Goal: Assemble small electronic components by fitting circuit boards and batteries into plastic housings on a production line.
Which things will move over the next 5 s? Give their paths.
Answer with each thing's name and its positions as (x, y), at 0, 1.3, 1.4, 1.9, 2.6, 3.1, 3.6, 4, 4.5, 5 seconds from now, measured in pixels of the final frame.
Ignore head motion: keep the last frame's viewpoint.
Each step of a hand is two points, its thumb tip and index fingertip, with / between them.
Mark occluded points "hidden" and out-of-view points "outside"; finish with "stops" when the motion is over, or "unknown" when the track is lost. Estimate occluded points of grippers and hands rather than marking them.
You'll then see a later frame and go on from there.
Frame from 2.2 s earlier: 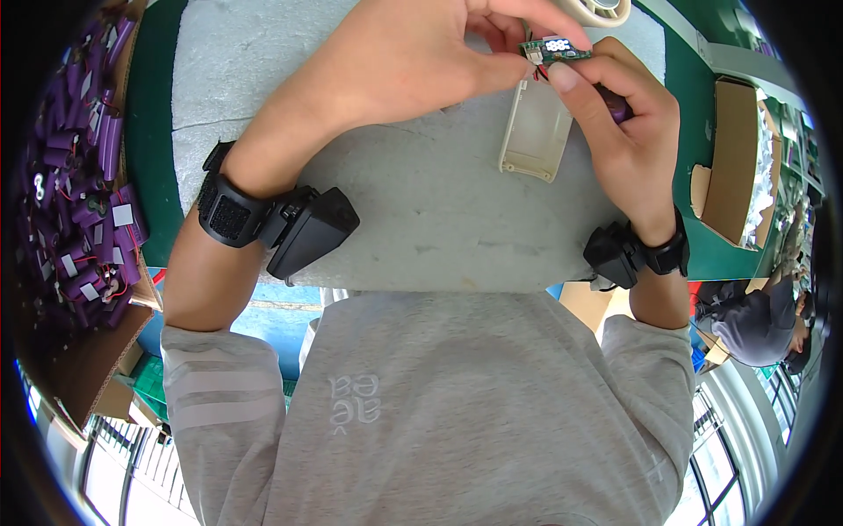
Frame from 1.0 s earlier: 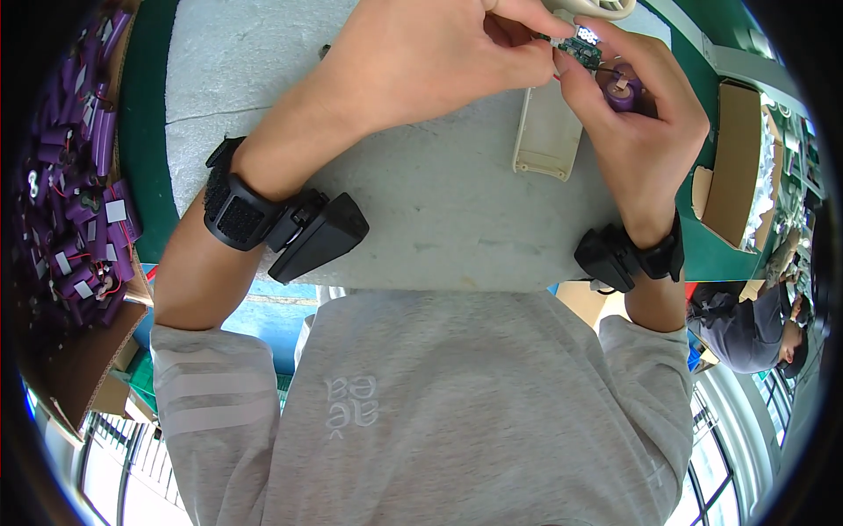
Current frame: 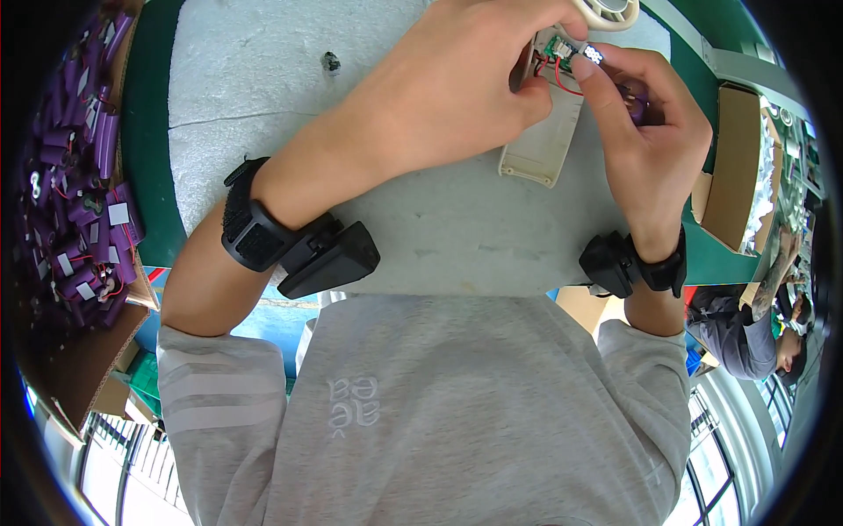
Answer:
white handheld fan housing: (558, 89) (552, 94) (550, 95) (545, 91) (508, 48) (507, 41) (501, 38) (503, 38) (512, 41) (508, 43)
small green circuit board: (572, 51) (567, 56) (566, 57) (556, 72) (505, 49) (503, 40) (496, 34) (496, 34) (508, 35) (508, 39)
purple battery pack: (632, 103) (631, 111) (630, 112) (618, 123) (584, 90) (578, 84) (574, 83) (585, 82) (585, 89) (608, 131)
small white adhesive backing paper: hidden hidden hidden hidden (595, 92) (584, 85) (643, 81) (680, 81) hidden hidden
left hand: (560, 78)/(582, 28) (553, 76)/(583, 41) (552, 68)/(587, 43) (542, 57)/(594, 55) (483, 51)/(530, 27) (481, 47)/(525, 24) (478, 44)/(521, 18) (480, 43)/(522, 15) (490, 40)/(528, 14) (486, 50)/(535, 18)
right hand: (585, 70)/(593, 50) (575, 69)/(586, 49) (573, 71)/(583, 48) (569, 124)/(579, 91) (597, 107)/(603, 93) (593, 107)/(601, 105) (588, 108)/(592, 104) (703, 112)/(708, 100) (577, 104)/(573, 39) (624, 224)/(564, 60)

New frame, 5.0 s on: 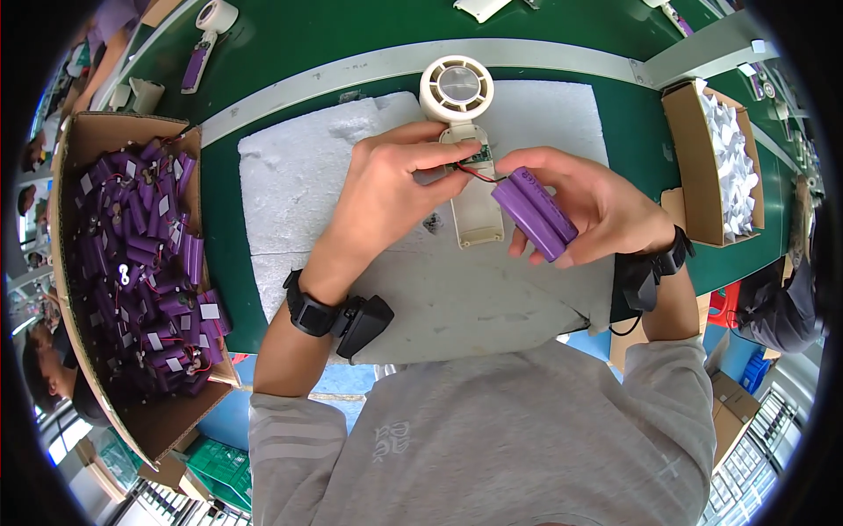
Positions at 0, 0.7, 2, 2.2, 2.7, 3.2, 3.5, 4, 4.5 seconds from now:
white handheld fan housing: (470, 160) (461, 165) (446, 168) (452, 166) (446, 171) (445, 147) outside stops
small green circuit board: (472, 155) (478, 156) (474, 154) (469, 148) (470, 152) (476, 138) outside hidden hidden
purple battery pack: (535, 213) (481, 217) (467, 205) (467, 204) (463, 211) (457, 194) outside stops
white handheld fan housing: (487, 5) (487, 5) (487, 5) (487, 5) (487, 5) (487, 5) (487, 5) (585, 23) (471, 149)
small green circuit board: hidden hidden hidden hidden hidden hidden hidden (590, 40) (437, 138)
left hand: (453, 176)/(476, 141) (450, 168)/(476, 144) (472, 199)/(479, 152) (470, 197)/(479, 148) (473, 193)/(484, 144) (462, 170)/(465, 113) (445, 134)/(443, 91) (433, 112)/(430, 84) (215, 237)/(193, 205)
right hand: (562, 275)/(497, 172) (500, 248)/(473, 188) (493, 228)/(488, 167) (486, 227)/(476, 158) (477, 170)/(485, 160) (488, 205)/(480, 144) outside (608, 32)/(588, 9) (491, 178)/(481, 174)

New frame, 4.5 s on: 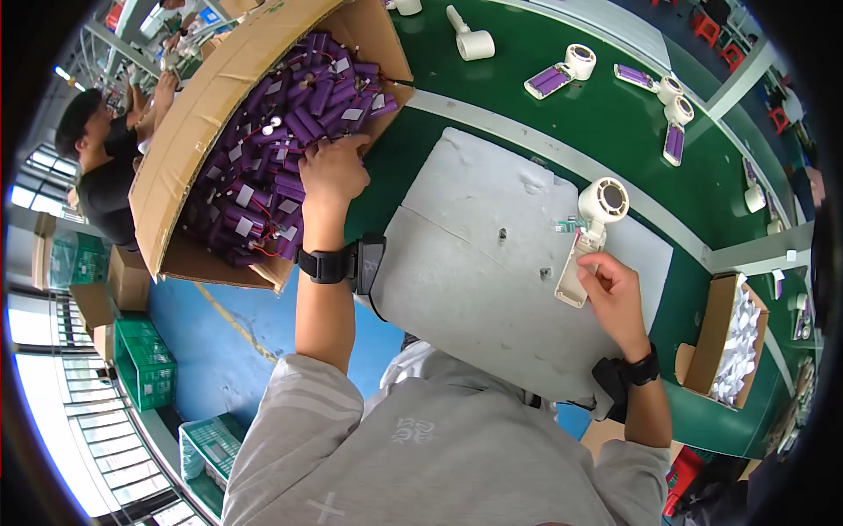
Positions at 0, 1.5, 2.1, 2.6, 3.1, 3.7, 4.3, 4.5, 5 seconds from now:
small green circuit board: (569, 225) (575, 253) (571, 246) (585, 237) (578, 240) (585, 243) (594, 251) stops
left hand: (356, 171)/(359, 135) (571, 274)/(585, 254) (565, 259)/(584, 255) (572, 263)/(581, 257) (571, 259)/(592, 238) (571, 261)/(591, 243) (572, 253)/(588, 239) stops
right hand: (584, 271)/(579, 265) (581, 272)/(595, 265) (582, 271)/(594, 267) (589, 266)/(594, 260) (584, 268)/(589, 258) (585, 270)/(588, 262) (591, 261)/(605, 242) stops

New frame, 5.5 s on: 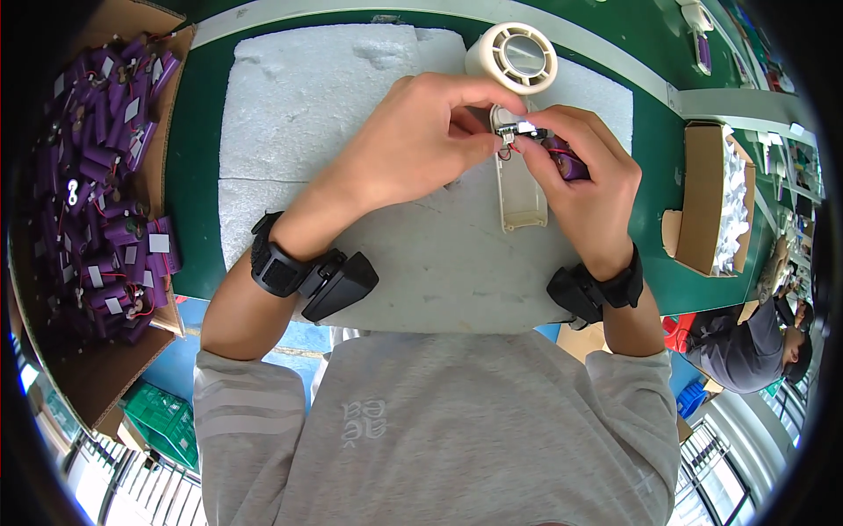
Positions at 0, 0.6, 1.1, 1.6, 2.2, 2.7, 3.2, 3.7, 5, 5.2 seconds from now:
white handheld fan housing: (518, 137) (520, 134) (499, 117) (495, 118) (496, 114) (497, 116) (494, 115) (493, 118) (499, 130) (496, 128)
small green circuit board: (520, 130) (526, 135) (499, 112) (494, 113) (495, 110) (499, 112) (494, 110) (499, 114) (503, 131) (499, 130)
purple battery pack: (566, 158) (572, 158) (558, 153) (540, 156) (542, 154) (552, 149) (550, 152) (571, 194) (500, 182) (497, 180)
left hand: (491, 142)/(515, 115) (490, 136)/(524, 124) (473, 124)/(515, 108) (475, 132)/(504, 110) (478, 128)/(506, 110) (478, 126)/(508, 107) (480, 127)/(510, 107) (481, 130)/(512, 104) (486, 143)/(512, 119) (492, 167)/(515, 123)
right hand: (522, 144)/(534, 115) (526, 141)/(543, 118) (534, 161)/(558, 136) (557, 168)/(562, 162) (563, 172)/(563, 166) (594, 154)/(593, 150) (580, 168)/(586, 107) (586, 256)/(538, 141) (499, 224)/(514, 184) (498, 220)/(520, 195)

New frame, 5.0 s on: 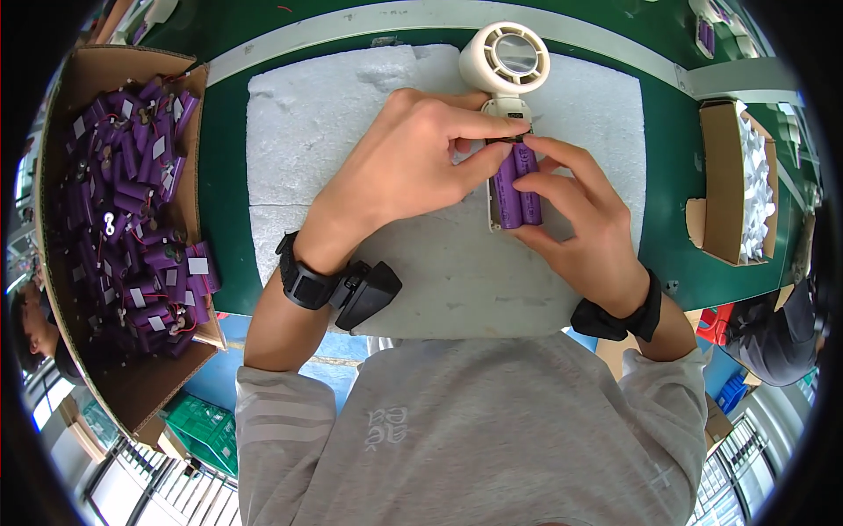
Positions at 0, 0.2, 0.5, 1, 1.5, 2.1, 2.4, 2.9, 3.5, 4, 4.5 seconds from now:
white handheld fan housing: (510, 134) (508, 133) (504, 134) (501, 128) (511, 18) outside stops
small green circuit board: (508, 137) (504, 136) (501, 136) (501, 130) (509, 12) hidden hidden hidden hidden hidden hidden
purple battery pack: (516, 185) (513, 184) (508, 184) (504, 178) (513, 57) outside stops
white handheld fan housing: outside outside outside outside outside outside (500, 138) (532, 141) stops
small green circuit board: hidden hidden hidden hidden hidden hidden (462, 144) (444, 159) (444, 159) (501, 146) (507, 147)
purple battery pack: hidden hidden hidden hidden hidden hidden hidden hidden (613, 128) (553, 170) (555, 181)
left hand: (494, 151)/(516, 123) (502, 174)/(519, 127) (494, 182)/(515, 125) (498, 176)/(512, 125) (480, 111)/(480, 39) (467, 72)/(463, 31) (353, 33)/(327, 0) (183, 115)/(167, 108) (455, 170)/(485, 67) (502, 174)/(525, 101) (491, 173)/(518, 137)
right hand: (518, 228)/(525, 188) (516, 224)/(533, 198) (504, 232)/(538, 223) (503, 222)/(511, 153) (507, 84)/(519, 22) outside (553, 172)/(537, 161) (552, 138)/(539, 141) (573, 114)/(568, 121) (529, 152)/(555, 149) (530, 172)/(539, 159)

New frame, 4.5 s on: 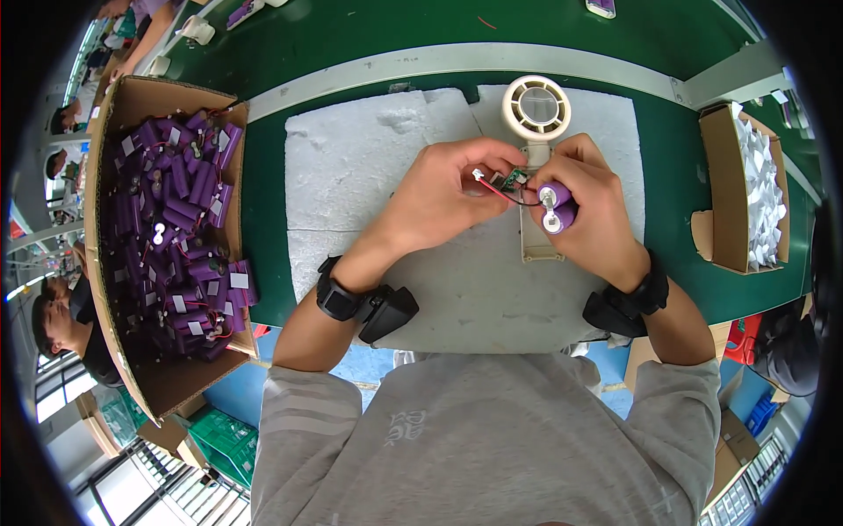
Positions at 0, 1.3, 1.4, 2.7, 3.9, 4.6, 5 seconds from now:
small green circuit board: (511, 180) (511, 158) (511, 158) (510, 160) (511, 176) (511, 174) (524, 168)
purple battery pack: (557, 208) (581, 205) (582, 206) (579, 205) (572, 196) (574, 193) (568, 203)
left hand: (500, 204)/(521, 170) (520, 181)/(515, 179) (519, 180)/(515, 179) (518, 178)/(512, 196) (509, 198)/(520, 165) (506, 197)/(509, 171) (505, 188)/(524, 159)

